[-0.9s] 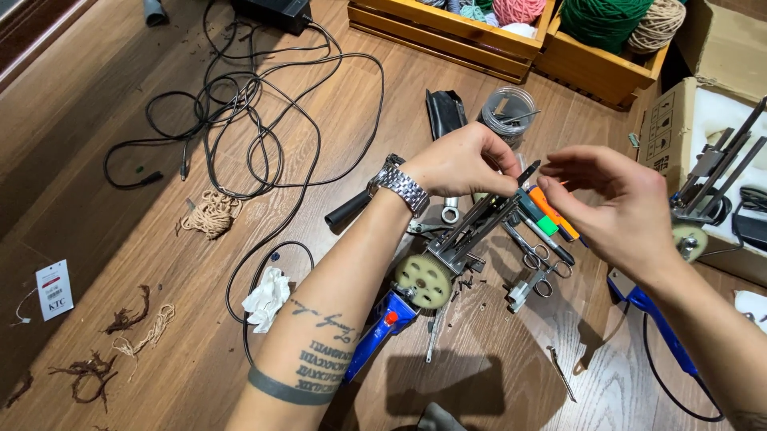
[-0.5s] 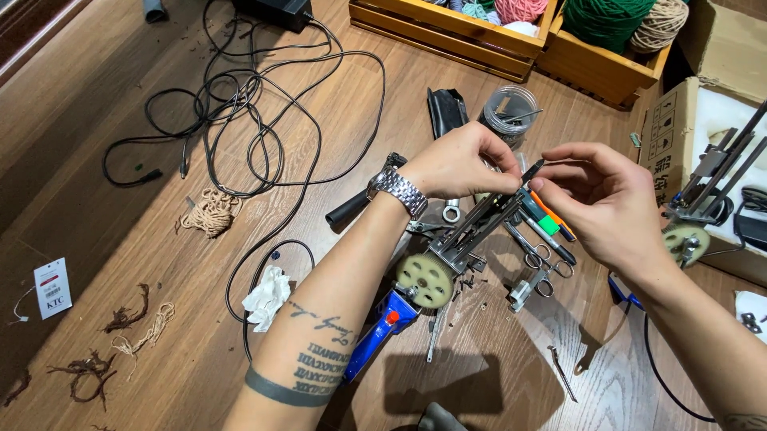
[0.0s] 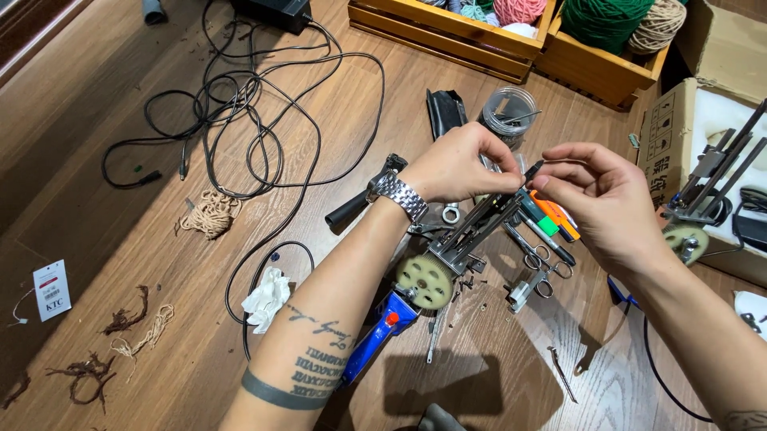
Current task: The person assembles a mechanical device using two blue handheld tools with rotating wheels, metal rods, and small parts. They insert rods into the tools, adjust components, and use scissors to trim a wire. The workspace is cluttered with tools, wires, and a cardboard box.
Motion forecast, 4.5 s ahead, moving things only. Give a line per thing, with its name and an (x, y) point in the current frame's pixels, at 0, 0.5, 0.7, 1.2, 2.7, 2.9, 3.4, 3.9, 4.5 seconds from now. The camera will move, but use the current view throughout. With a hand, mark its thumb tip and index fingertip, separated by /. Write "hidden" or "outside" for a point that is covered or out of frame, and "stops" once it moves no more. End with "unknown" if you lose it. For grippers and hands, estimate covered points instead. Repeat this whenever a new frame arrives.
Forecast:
blue tufting gun with pale gear wheel and metal rods: (429, 277) (429, 276) (428, 276) (427, 275) (445, 277) (449, 281) (452, 281) (438, 277) (436, 277)
long silver scissors: (536, 254) (536, 254) (536, 254) (536, 254) (536, 254) (543, 244) (622, 249) (638, 259) (653, 250)
left hand: (519, 182)/(518, 188) (502, 162)/(507, 164) (499, 167)/(505, 167) (507, 177)/(516, 177) (505, 185)/(514, 173) (504, 186)/(510, 173) (511, 189)/(515, 172) (507, 181)/(512, 167) (509, 183)/(516, 175)
right hand: (539, 185)/(545, 158) (527, 183)/(538, 159) (526, 179)/(538, 160) (529, 179)/(539, 160) (544, 268)/(536, 262) (537, 274)/(537, 265) (584, 245)/(575, 236) (618, 229)/(577, 221) (652, 226)/(601, 193)

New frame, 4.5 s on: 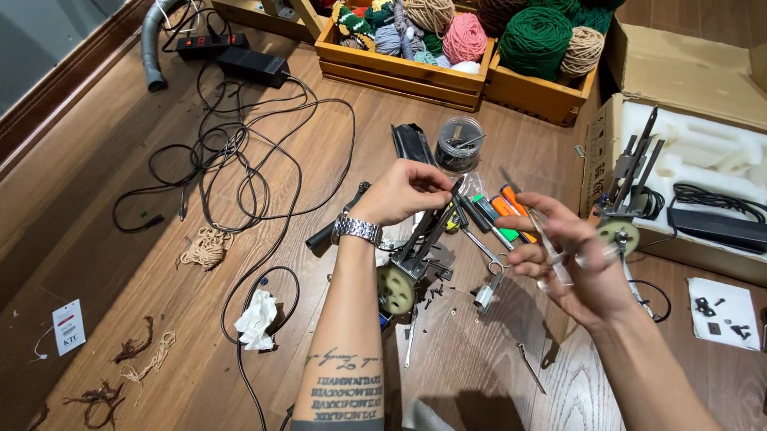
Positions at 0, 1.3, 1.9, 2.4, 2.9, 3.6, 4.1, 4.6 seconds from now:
long silver scissors: (545, 239) (530, 139) (521, 139) (512, 137) (506, 134) (519, 136) (500, 254) (464, 309)
right hand: (553, 221)/(517, 199) (509, 140)/(488, 160) (504, 142)/(495, 175) (490, 140)/(490, 177) (483, 135)/(493, 178) (497, 135)/(496, 162) (466, 244)/(460, 237) (449, 290)/(441, 276)

